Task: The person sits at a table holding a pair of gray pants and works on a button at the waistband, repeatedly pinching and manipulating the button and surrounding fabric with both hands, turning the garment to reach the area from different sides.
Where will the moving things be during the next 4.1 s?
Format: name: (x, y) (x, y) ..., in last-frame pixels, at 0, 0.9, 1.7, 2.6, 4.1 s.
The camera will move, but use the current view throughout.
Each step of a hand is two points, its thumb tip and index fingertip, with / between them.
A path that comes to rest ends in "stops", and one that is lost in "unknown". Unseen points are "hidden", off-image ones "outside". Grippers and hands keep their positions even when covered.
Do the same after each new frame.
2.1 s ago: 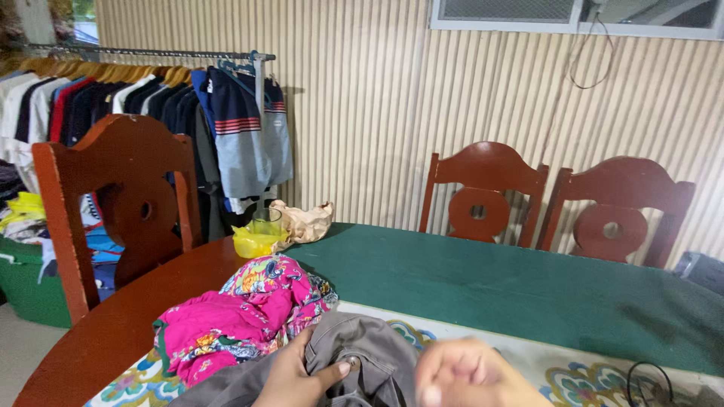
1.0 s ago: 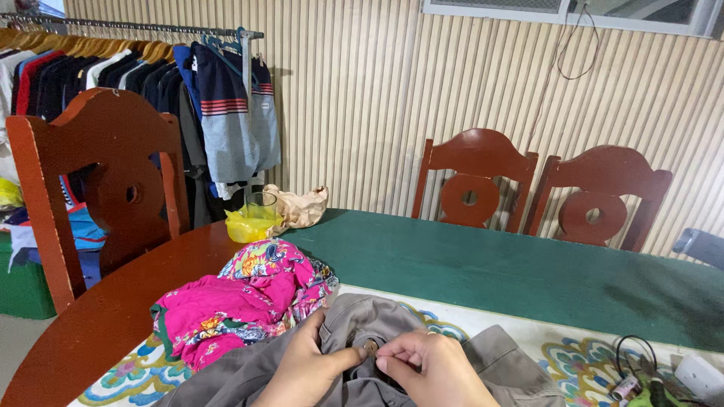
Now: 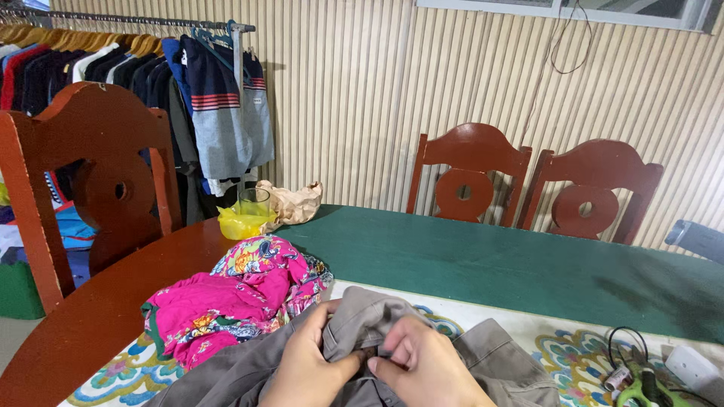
gray pants: (360, 356) (363, 357) (358, 365) (373, 367) (385, 368)
sewing needle with thread: hidden hidden hidden (522, 280) (526, 251)
left hand: (363, 354)/(355, 308) (361, 363)/(348, 308) (370, 387)/(394, 367) (386, 382)/(405, 382) (384, 382)/(397, 384)
right hand: (372, 366)/(391, 353) (378, 365)/(408, 351) (413, 363)/(411, 352) (533, 264)/(524, 260) (535, 249)/(528, 248)

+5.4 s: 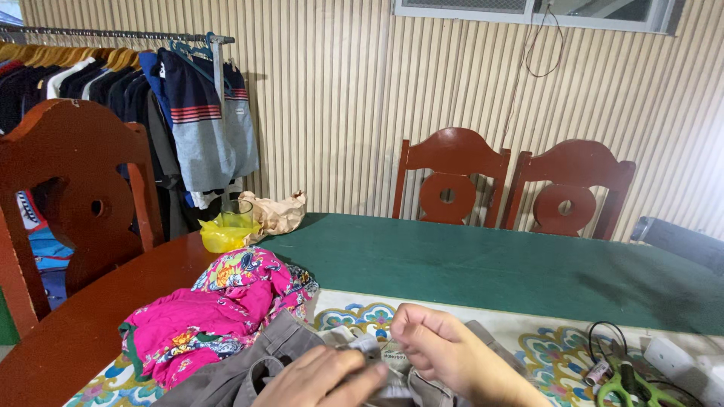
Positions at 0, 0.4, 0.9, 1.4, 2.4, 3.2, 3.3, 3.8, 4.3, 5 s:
gray pants: (362, 373) (362, 373) (363, 373) (365, 374) (362, 374) (359, 365) (359, 361) (363, 361) (362, 360) (328, 367)
sewing needle with thread: hidden hidden hidden (386, 360) (369, 374) (404, 311) (407, 312) (418, 296) (407, 315) (386, 348)
left hand: (354, 400)/(375, 373) (356, 397)/(357, 388) (343, 402)/(346, 391) (347, 401)/(348, 391) (353, 402)/(357, 391) (338, 357)/(325, 340) (326, 351)/(343, 334) (306, 320)/(313, 327) (325, 339)/(325, 328) (319, 337)/(281, 320)
right hand: (397, 328)/(401, 343) (381, 334)/(415, 349) (417, 331)/(426, 331) (397, 359)/(395, 355) (401, 385)/(382, 374) (413, 316)/(408, 320) (411, 313)/(408, 317) (421, 305)/(419, 307) (408, 303)/(406, 298) (363, 387)/(356, 384)

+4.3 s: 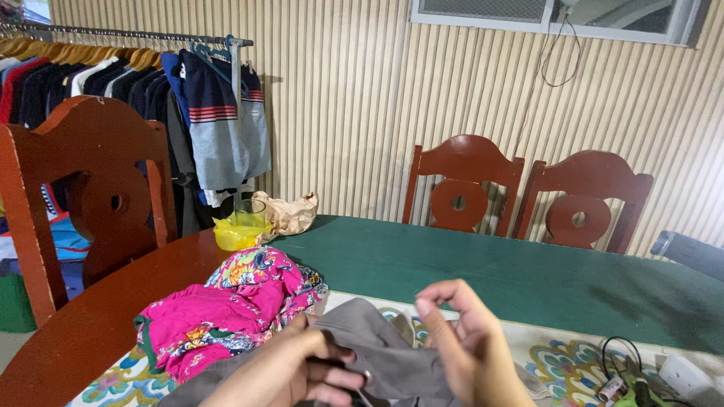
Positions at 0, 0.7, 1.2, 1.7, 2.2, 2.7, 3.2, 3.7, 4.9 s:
gray pants: (373, 364) (339, 370) (351, 373) (351, 375) (349, 374) (339, 371) (364, 353) (361, 369) (342, 370)
sewing needle with thread: (418, 320) (397, 353) (367, 347) (360, 353) (356, 356) hidden hidden hidden (363, 362)
left hand: (337, 341)/(336, 331) (331, 340)/(293, 321) (336, 353)/(301, 326) (336, 354)/(305, 325) (338, 355)/(309, 325) (304, 315)/(319, 314) (346, 365)/(306, 277) (360, 387)/(368, 356) (351, 364)/(355, 342)
right hand: (421, 308)/(419, 304) (374, 391)/(367, 388) (381, 357)/(382, 351) (372, 362)/(375, 354) (374, 366)/(370, 357) (370, 370)/(368, 341) (415, 320)/(399, 306) (409, 338)/(396, 335) (372, 367)/(375, 363)

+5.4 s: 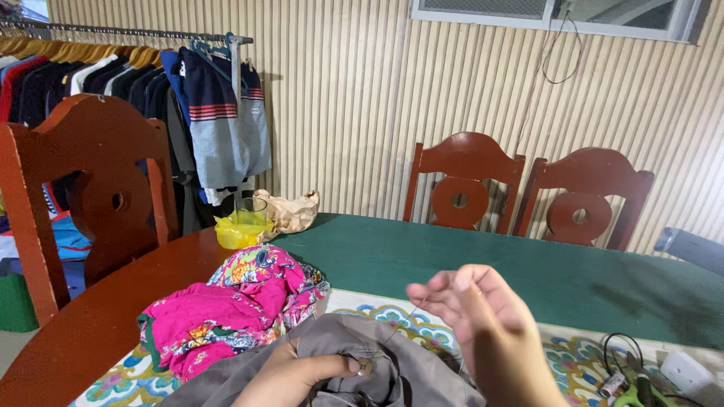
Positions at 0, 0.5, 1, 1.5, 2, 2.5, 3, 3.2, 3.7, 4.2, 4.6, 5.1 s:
gray pants: (362, 367) (359, 375) (353, 369) outside outside outside outside outside outside outside outside outside
sewing needle with thread: (443, 292) hidden hidden hidden hidden hidden hidden (458, 354) (557, 298) (482, 312) (478, 327) (455, 342)
left hand: (353, 364)/(360, 337) (357, 365)/(360, 337) (355, 357)/(351, 337) (361, 346)/(365, 328) (349, 371)/(353, 359) (344, 374)/(349, 358) (348, 374)/(351, 368) (347, 376)/(350, 362) (349, 375)/(353, 360) (351, 377)/(355, 352) (351, 385)/(355, 360) (342, 384)/(351, 360)
right hand: (465, 289)/(459, 289) (390, 367)/(394, 343) (370, 380)/(375, 370) (381, 353)/(379, 364) (501, 277)/(509, 279) (367, 395)/(367, 358) (380, 379)/(380, 375) (410, 337)/(403, 332) (537, 260)/(517, 268) (503, 265)/(500, 282) (449, 336)/(470, 337) (412, 395)/(379, 354)

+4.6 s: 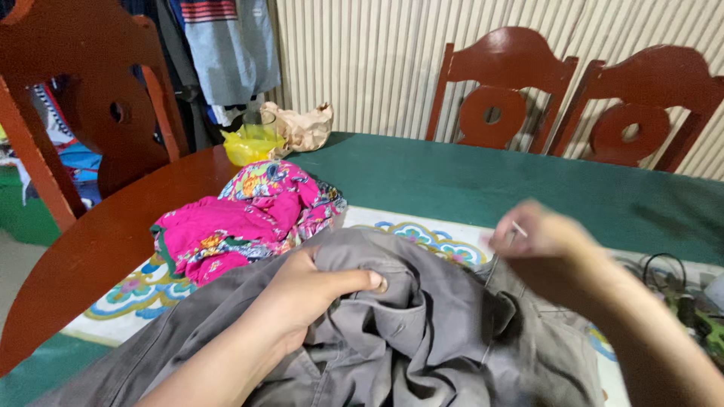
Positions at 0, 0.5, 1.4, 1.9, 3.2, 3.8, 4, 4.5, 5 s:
gray pants: (368, 328) (353, 320) (375, 275) (382, 278) (373, 277) (372, 277) (369, 278) (365, 283) (377, 273)
sewing needle with thread: (519, 230) (492, 246) (443, 276) hidden (388, 283) (380, 275) (379, 267) (382, 274) (392, 273)
left hand: (377, 282)/(381, 259) (368, 281)/(376, 259) (360, 294)/(378, 262) (369, 274)/(379, 250) (368, 282)/(373, 257) (368, 279)/(375, 244) (368, 268)/(371, 242) (373, 276)/(373, 250) (370, 319)/(356, 302)
right hand: (484, 240)/(509, 242) (444, 295)/(407, 254) (450, 280)/(449, 264) (429, 316)/(445, 280) (409, 291)/(411, 251) (394, 287)/(395, 247) (386, 287)/(395, 260) (389, 288)/(395, 272) (486, 255)/(446, 251)

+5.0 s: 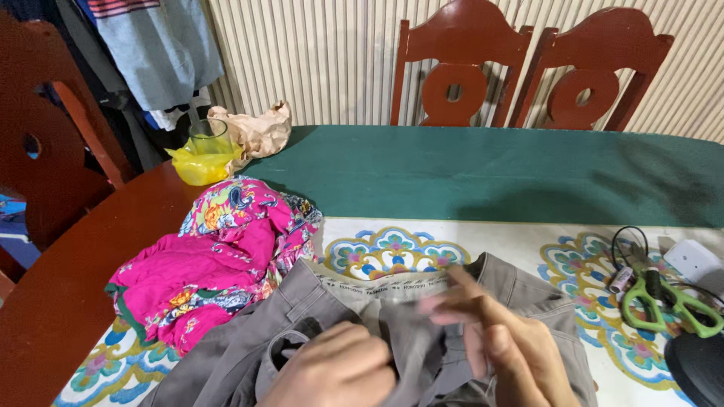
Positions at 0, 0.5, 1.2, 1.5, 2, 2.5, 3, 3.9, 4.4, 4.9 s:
gray pants: (379, 345) (398, 341) (389, 348) (396, 346) (394, 348) (395, 348) stops
sewing needle with thread: (393, 339) (404, 337) (479, 286) (635, 252) (607, 251) (583, 250) hidden hidden hidden (454, 319)
left hand: (379, 399)/(363, 386) (382, 368)/(383, 362) (396, 393)/(395, 389) (399, 396)/(396, 390) (404, 395)/(398, 392) (404, 401)/(399, 394) (404, 397)/(401, 393) (405, 390)/(404, 387) (405, 405)/(405, 396) (397, 397)/(399, 387)
right hand: (492, 331)/(447, 311) (436, 361)/(424, 348) (539, 272)/(522, 273) (654, 243)/(659, 269) (429, 366)/(427, 371) (597, 250)/(586, 253) (435, 376)/(421, 357) (438, 354)/(424, 321) (435, 349)/(463, 362) (471, 313)/(457, 315)

